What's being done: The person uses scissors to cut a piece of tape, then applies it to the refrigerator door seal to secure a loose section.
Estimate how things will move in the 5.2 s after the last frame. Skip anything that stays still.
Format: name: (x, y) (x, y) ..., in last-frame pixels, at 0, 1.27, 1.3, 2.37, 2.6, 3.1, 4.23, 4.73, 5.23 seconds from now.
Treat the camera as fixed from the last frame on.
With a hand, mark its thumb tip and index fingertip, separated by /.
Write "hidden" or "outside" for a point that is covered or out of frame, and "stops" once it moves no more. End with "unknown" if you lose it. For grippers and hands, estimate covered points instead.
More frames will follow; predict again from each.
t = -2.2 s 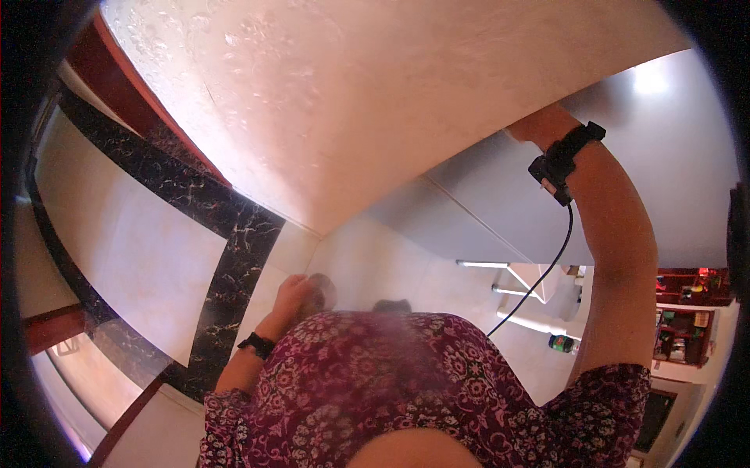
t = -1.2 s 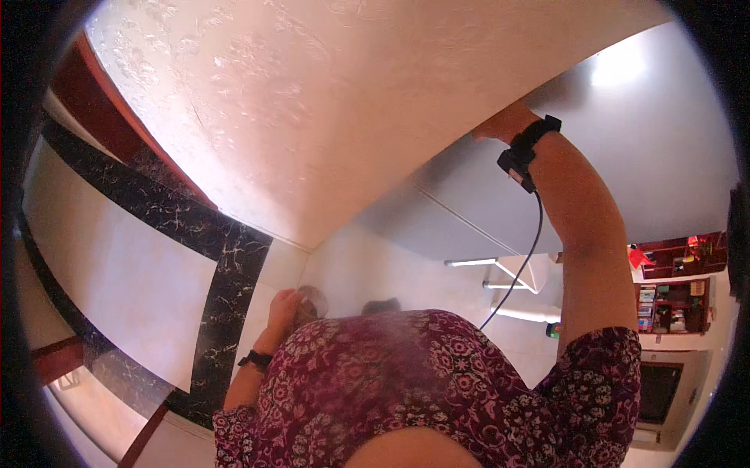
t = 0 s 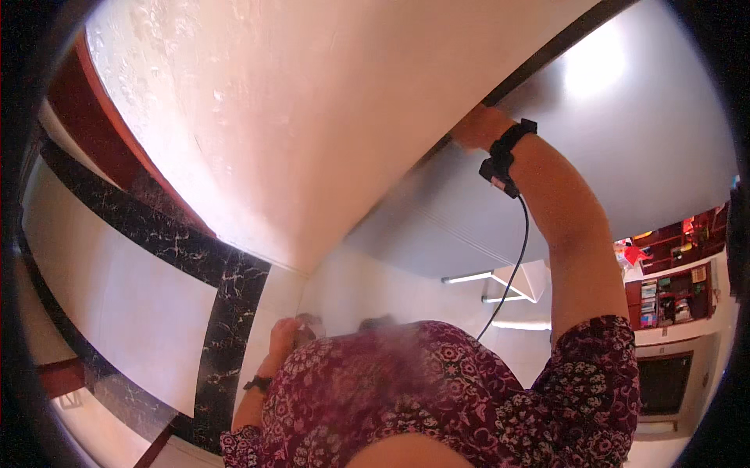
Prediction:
roll of clear packing tape: (308, 326) (383, 304) (389, 306) (435, 375) (437, 372) (435, 371) (509, 306) (572, 104) (571, 113)
silver middle refrigerator door: (469, 211) (469, 211) (469, 211) (484, 212) (485, 211) (484, 217) (489, 217) (481, 211) (492, 218)
left hand: (300, 323)/(302, 321) (379, 297)/(387, 287) (387, 297)/(395, 290) (427, 117)/(438, 125) (429, 115)/(437, 125) (434, 115)/(441, 120) (451, 131)/(446, 133) (450, 125)/(451, 131) (440, 162)/(443, 158)
right hand: (464, 133)/(459, 123) (390, 310)/(387, 296) (396, 312)/(392, 299) (439, 377)/(437, 379) (439, 375)/(439, 376) (437, 373)/(437, 377) (518, 312)/(524, 301) (581, 85)/(599, 65) (579, 86)/(594, 69)

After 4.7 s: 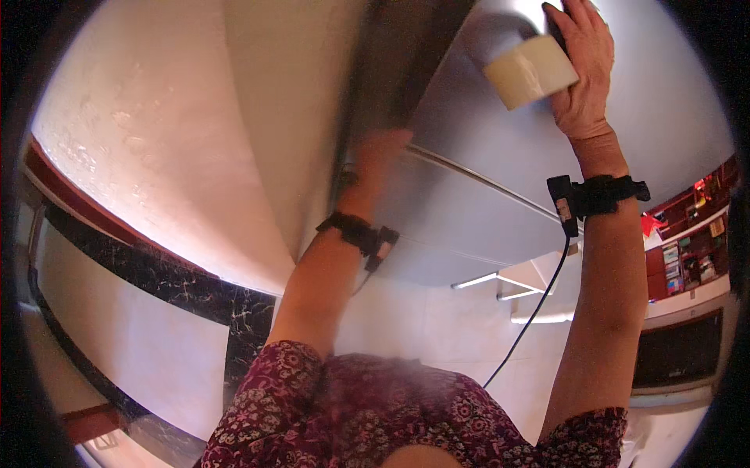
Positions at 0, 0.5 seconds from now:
left hand: (400, 132)/(405, 136) (395, 177)/(399, 171)

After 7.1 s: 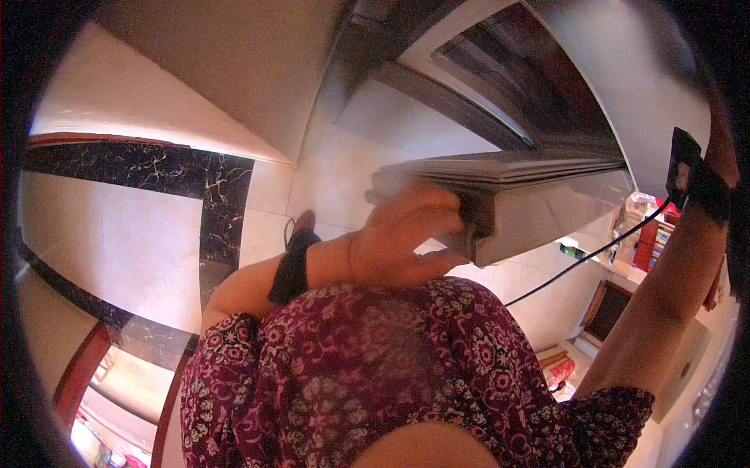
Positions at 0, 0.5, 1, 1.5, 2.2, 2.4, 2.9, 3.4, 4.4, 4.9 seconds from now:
roll of clear packing tape: hidden hidden hidden (720, 176) (490, 312) (517, 309) (564, 278) (604, 248) stops
silver middle refrigerator door: (533, 208) (535, 210) (535, 205) (526, 180) (519, 135) stops
black-handled scissors: hidden hidden hidden hidden (616, 249) (616, 249) (616, 249) (616, 249) (602, 237) (614, 243)
left hand: (453, 261)/(457, 225) (445, 256)/(447, 225) (448, 250)/(448, 203) (438, 222)/(440, 179) (306, 203)/(306, 196) (324, 229)/(322, 224) (350, 212)/(348, 208) (386, 210)/(384, 207) (411, 300)/(408, 300) (401, 316)/(398, 317)

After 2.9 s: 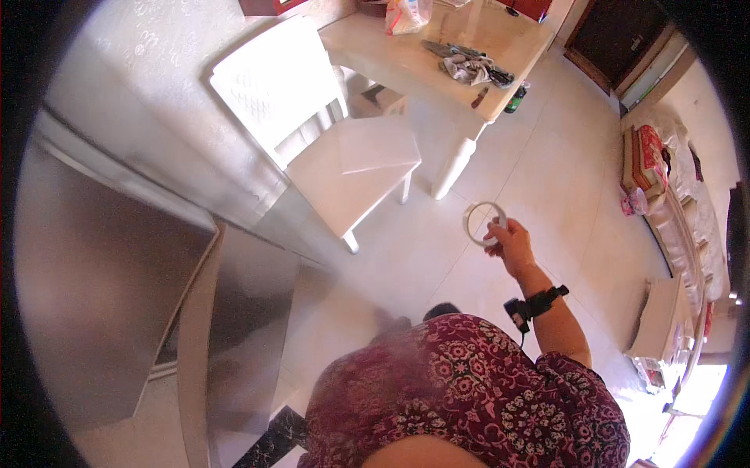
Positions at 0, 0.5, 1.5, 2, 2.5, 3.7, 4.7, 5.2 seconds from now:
roll of clear packing tape: (485, 223) (482, 100) (485, 98) (485, 98) hidden hidden hidden hidden
silver middle refrigerator door: (237, 333) (237, 333) (237, 333) (237, 333) (237, 333) (237, 333) (211, 317) (211, 315)
black-handled scissors: (495, 74) (495, 74) (484, 76) (484, 71) (465, 107) (225, 429) (145, 426) (156, 454)
left hand: (324, 402)/(322, 401) (330, 383)/(327, 383) (426, 395)/(424, 398) (457, 389)/(456, 392) (441, 431)/(440, 432) (204, 461)/(196, 454) (187, 413)/(186, 406) (192, 414)/(189, 408)
right hand: (492, 225)/(491, 225) (487, 99)/(489, 111) (487, 95)/(495, 92) (491, 64)/(493, 73) (469, 111)/(484, 117) (277, 424)/(253, 399) (135, 440)/(118, 430) (151, 467)/(135, 456)

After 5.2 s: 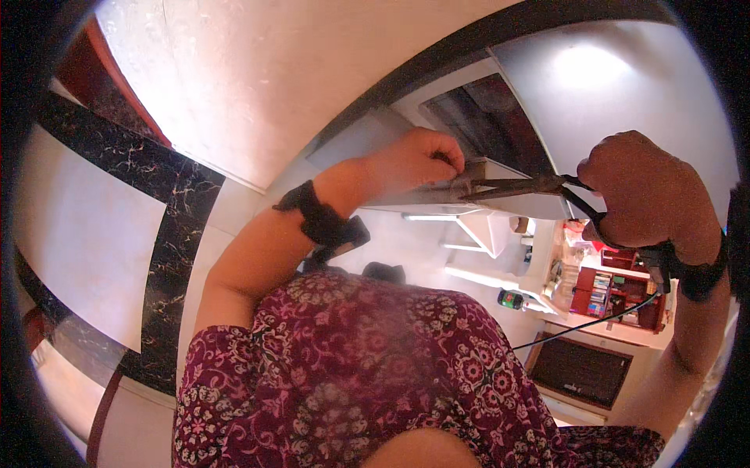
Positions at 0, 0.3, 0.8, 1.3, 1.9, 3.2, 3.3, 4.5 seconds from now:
silver middle refrigerator door: (502, 191) (499, 201) (500, 204) (499, 206) (506, 203) (497, 198) (496, 198) (496, 191)
black-handled scissors: (547, 185) (540, 199) (533, 201) (530, 201) (529, 193) (562, 183) (561, 180) (559, 166)
left hand: (450, 174)/(456, 170) (445, 227)/(450, 185) (455, 232)/(449, 178) (455, 225)/(449, 179) (456, 230)/(450, 171) (460, 222)/(459, 186) (459, 220)/(458, 183) (473, 199)/(474, 191)
right hand: (598, 235)/(608, 195) (597, 227)/(601, 201) (595, 228)/(600, 201) (588, 243)/(597, 209) (595, 196)/(590, 190) (534, 202)/(543, 190) (535, 200)/(542, 189) (532, 186)/(540, 184)

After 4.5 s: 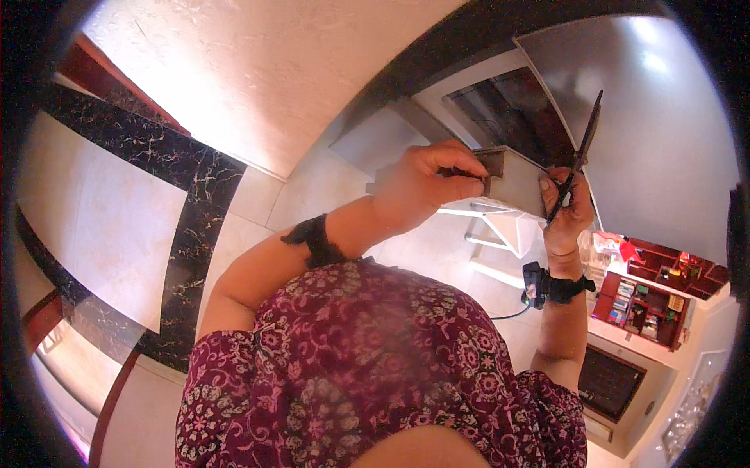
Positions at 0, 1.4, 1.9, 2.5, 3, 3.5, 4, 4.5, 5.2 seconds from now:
silver middle refrigerator door: (513, 183) (569, 210) (563, 211) (561, 205) (556, 199) stops
black-handled scissors: (580, 158) (489, 291) (481, 286) (480, 282) (479, 278) (480, 266) (476, 273) (476, 276) (482, 279)
left hand: (479, 191)/(481, 182) (508, 195)/(494, 211) (490, 211)/(478, 210) (491, 187)/(485, 193) (483, 186)/(478, 192) (479, 169)/(475, 176) (472, 166)/(469, 173) (482, 175)/(478, 190) (495, 180)/(490, 192)
right hand: (550, 180)/(559, 178) (485, 341)/(481, 333) (474, 329)/(470, 327) (472, 325)/(465, 324) (472, 316)/(463, 319) (468, 312)/(464, 314) (469, 312)/(460, 319) (465, 318)/(460, 319) (470, 319)/(464, 325)

